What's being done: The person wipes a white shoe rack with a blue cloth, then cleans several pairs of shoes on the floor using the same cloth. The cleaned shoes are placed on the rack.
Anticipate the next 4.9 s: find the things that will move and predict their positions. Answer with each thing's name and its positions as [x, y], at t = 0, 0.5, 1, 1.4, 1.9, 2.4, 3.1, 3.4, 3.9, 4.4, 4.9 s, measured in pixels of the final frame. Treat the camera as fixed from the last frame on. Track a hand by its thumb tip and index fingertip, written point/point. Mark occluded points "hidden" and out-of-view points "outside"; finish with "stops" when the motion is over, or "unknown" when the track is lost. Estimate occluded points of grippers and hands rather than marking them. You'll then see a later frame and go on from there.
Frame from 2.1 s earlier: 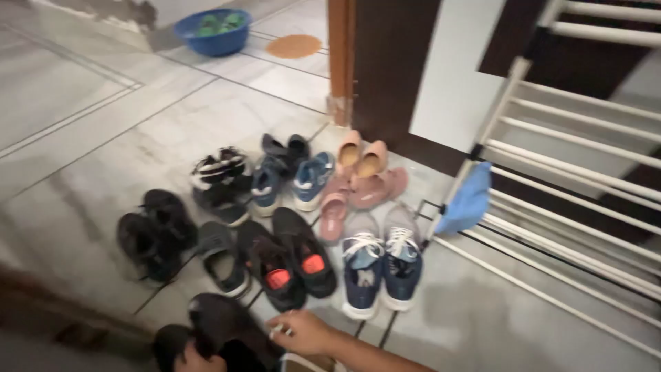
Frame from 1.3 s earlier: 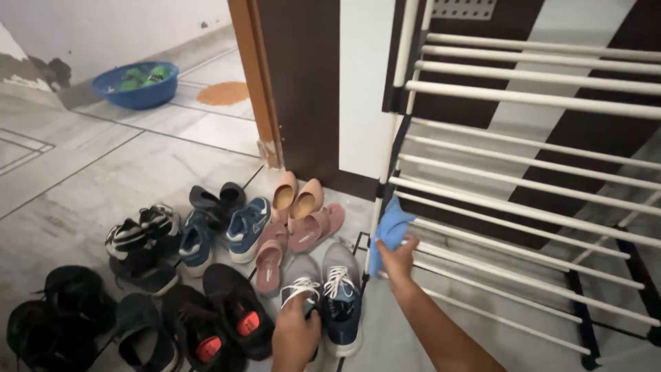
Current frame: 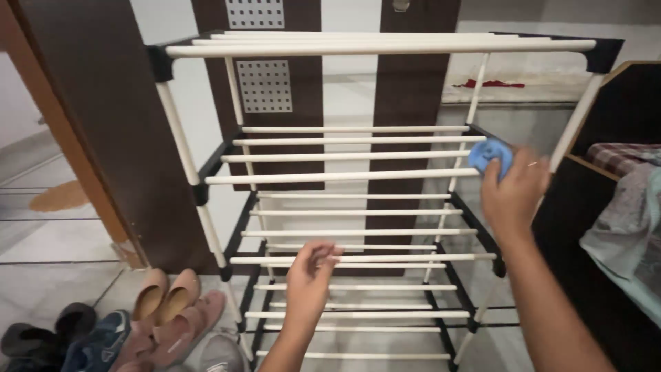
blue cloth: [490, 158] [262, 179] [231, 158] [311, 185] [432, 139] [400, 166] [271, 183] [302, 175] [422, 171] [509, 141] [478, 223]
left hand: [332, 256]/[333, 244] [239, 312]/[242, 306] [226, 235]/[214, 203] [283, 188]/[282, 161] [425, 139]/[407, 90] [389, 150]/[387, 145] [247, 159]/[245, 155] [280, 160]/[280, 156] [397, 155]/[397, 151] [496, 149]/[508, 129] [470, 246]/[476, 223]
right hand: [495, 161]/[512, 151] [259, 189]/[268, 165] [240, 154]/[228, 137] [303, 167]/[289, 163] [433, 112]/[427, 104] [410, 170]/[404, 152] [266, 172]/[257, 159] [307, 171]/[298, 161] [423, 169]/[415, 155] [499, 164]/[521, 127] [483, 240]/[484, 222]

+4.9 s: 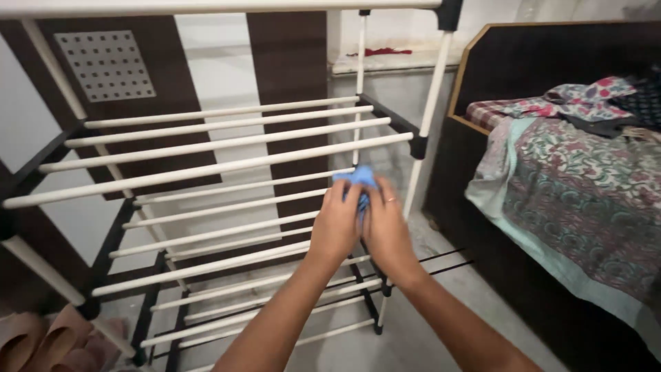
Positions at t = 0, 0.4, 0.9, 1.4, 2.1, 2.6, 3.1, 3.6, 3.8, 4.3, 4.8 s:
blue cloth: [360, 188] [369, 194] [377, 179] [367, 169] [378, 193] [390, 95] [405, 106] [395, 103] [396, 95] [341, 124] [344, 120]
left hand: [358, 212]/[361, 187] [373, 219]/[378, 189] [379, 200]/[383, 187] [363, 181]/[364, 178] [368, 201]/[368, 193] [377, 123]/[382, 99] [390, 144]/[402, 125] [359, 114]/[360, 118] [361, 124]/[365, 119] [356, 113]/[354, 102] [350, 102]/[349, 109]
right hand: [369, 204]/[368, 186] [373, 216]/[372, 195] [361, 185]/[377, 180] [352, 174]/[352, 169] [334, 193]/[351, 190] [330, 125]/[376, 96] [364, 102]/[379, 119] [350, 80]/[362, 105] [347, 74]/[365, 93] [339, 73]/[361, 78] [346, 99]/[349, 101]

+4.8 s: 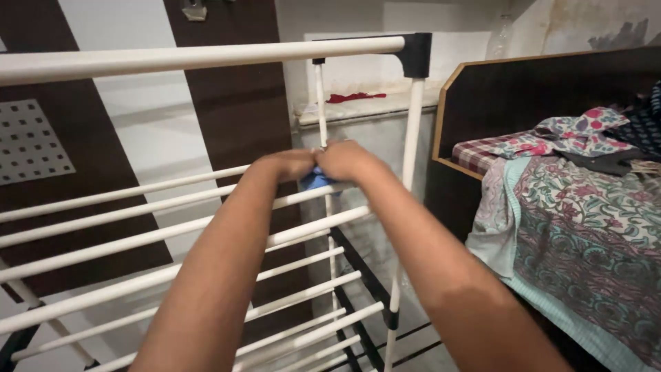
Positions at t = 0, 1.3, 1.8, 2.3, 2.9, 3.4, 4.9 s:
blue cloth: [317, 179] [342, 179] [244, 178] [43, 207] outside outside outside
left hand: [322, 158]/[323, 165] [298, 163]/[304, 149] [247, 130]/[263, 130] [49, 194]/[56, 165] outside [18, 219]/[12, 208] outside
right hand: [316, 157]/[321, 157] [352, 172]/[360, 171] [242, 177]/[252, 143] [22, 239]/[25, 200] outside/[22, 291] outside/[36, 304] outside

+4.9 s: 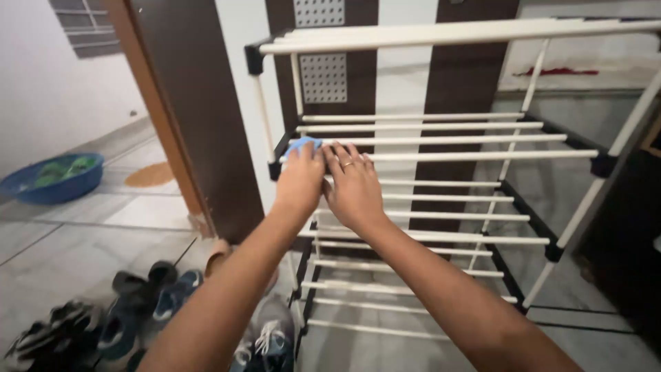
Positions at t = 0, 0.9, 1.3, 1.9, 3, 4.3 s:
blue cloth: [304, 147] [299, 214] [298, 222] [300, 202] [334, 229] [514, 237]
left hand: [313, 178]/[317, 151] [322, 222]/[311, 205] [316, 208]/[304, 202] [323, 186]/[321, 182] [330, 223]/[324, 203] [432, 209]/[427, 199]
right hand: [326, 180]/[328, 146] [330, 225]/[322, 206] [320, 210]/[315, 197] [336, 204]/[331, 192] [334, 244]/[326, 214] [532, 230]/[548, 229]

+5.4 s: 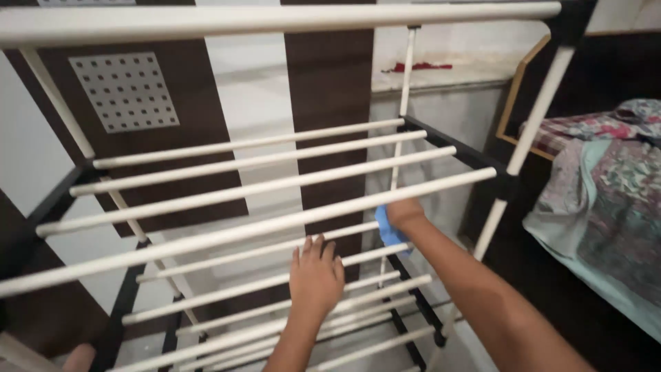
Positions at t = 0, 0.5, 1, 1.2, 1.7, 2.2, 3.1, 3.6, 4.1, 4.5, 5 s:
blue cloth: [389, 226] [388, 261] [383, 337] [368, 348] outside [321, 352] [400, 307] [383, 281] [288, 303] [206, 328] [162, 343]
left hand: [338, 259]/[332, 242] [365, 323]/[371, 296] outside/[391, 338] outside/[388, 341] outside/[290, 364] outside [411, 348]/[404, 313] [390, 316]/[382, 291] [311, 335]/[291, 315] [240, 369]/[218, 348] outside/[185, 367]
right hand: [392, 207]/[392, 202] [413, 270]/[408, 243] [395, 352]/[396, 326] [388, 363]/[391, 335] outside/[298, 363] outside [410, 315]/[418, 293] [388, 277]/[389, 257] [293, 288]/[289, 273] [209, 311]/[201, 299] [162, 335]/[162, 316]

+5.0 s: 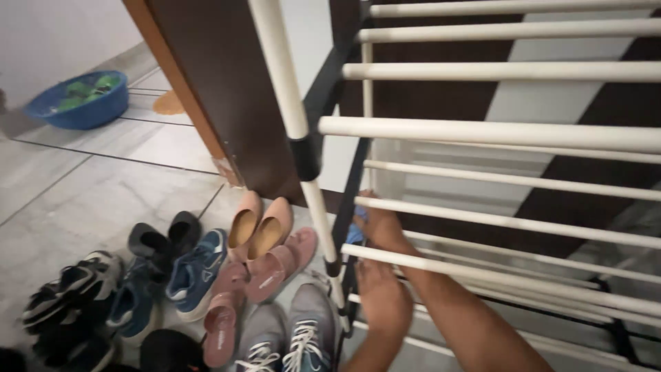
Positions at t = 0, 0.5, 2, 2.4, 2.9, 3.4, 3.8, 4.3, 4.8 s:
blue cloth: [357, 224] [349, 259] [567, 331] outside [298, 315] [274, 299] [247, 339] [272, 204] [394, 180]
pair of grey and navy sneakers with white laces: [289, 339] [289, 339] [289, 339] [289, 339] [302, 368] [318, 364] [315, 354] [302, 341] [260, 298]
left hand: [399, 283]/[379, 254] [395, 298]/[371, 270] [468, 360]/[476, 325] outside outside/[282, 370] outside [319, 371]/outside [310, 365]/[299, 370] [272, 332]/[257, 335]
right hand: [358, 217]/[361, 201] [353, 268]/[349, 257] [592, 333]/[591, 313] outside [322, 322]/[328, 298] [302, 299]/[287, 286] [289, 306]/[270, 300] [325, 257]/[305, 231] [400, 262]/[408, 219]

